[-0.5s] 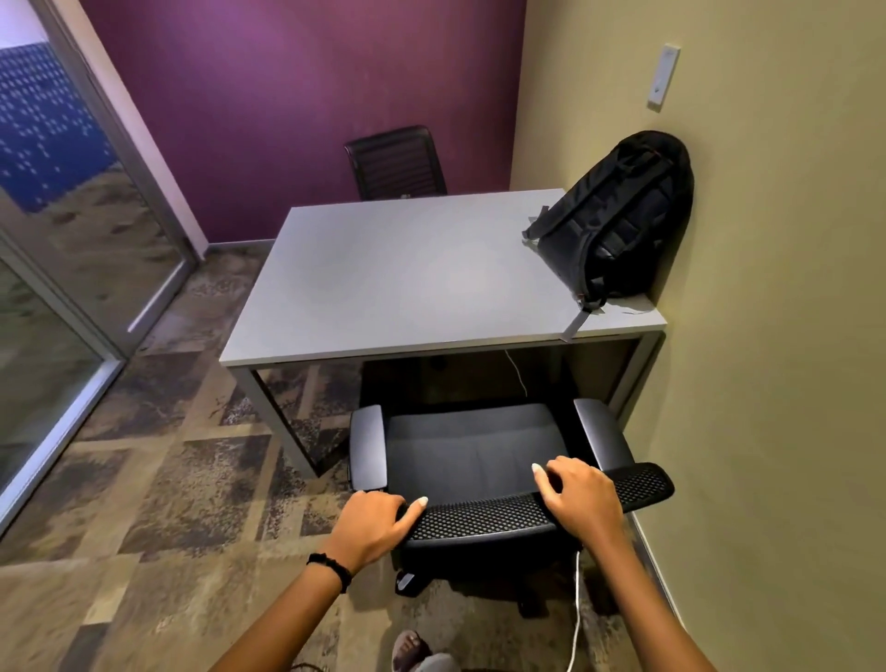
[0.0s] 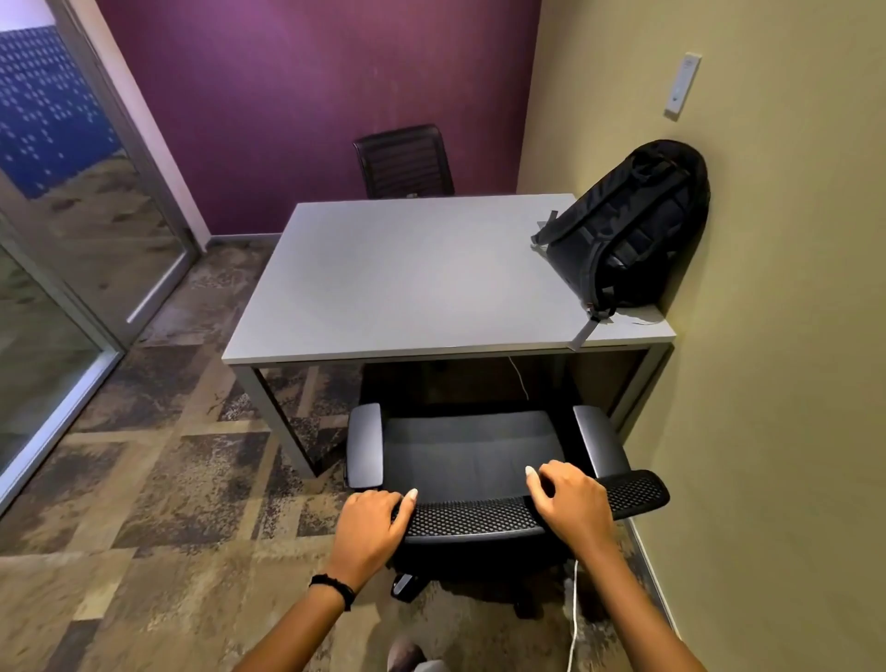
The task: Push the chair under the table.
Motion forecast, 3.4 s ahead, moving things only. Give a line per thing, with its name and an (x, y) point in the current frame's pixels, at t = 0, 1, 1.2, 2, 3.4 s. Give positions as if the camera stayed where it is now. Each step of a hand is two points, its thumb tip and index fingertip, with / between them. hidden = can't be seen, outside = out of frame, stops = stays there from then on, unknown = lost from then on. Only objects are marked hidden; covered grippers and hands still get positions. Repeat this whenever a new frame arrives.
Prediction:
black mesh-back office chair: (482, 499) (457, 465) (463, 456) (448, 407) (417, 345)
left hand: (414, 490)/(392, 525) (398, 445)/(390, 458) (404, 437)/(394, 450) (391, 386)/(391, 395) (373, 313)/(373, 333)
right hand: (528, 474)/(547, 496) (524, 425)/(539, 447) (530, 417)/(540, 437) (503, 379)/(500, 387) (481, 308)/(481, 325)

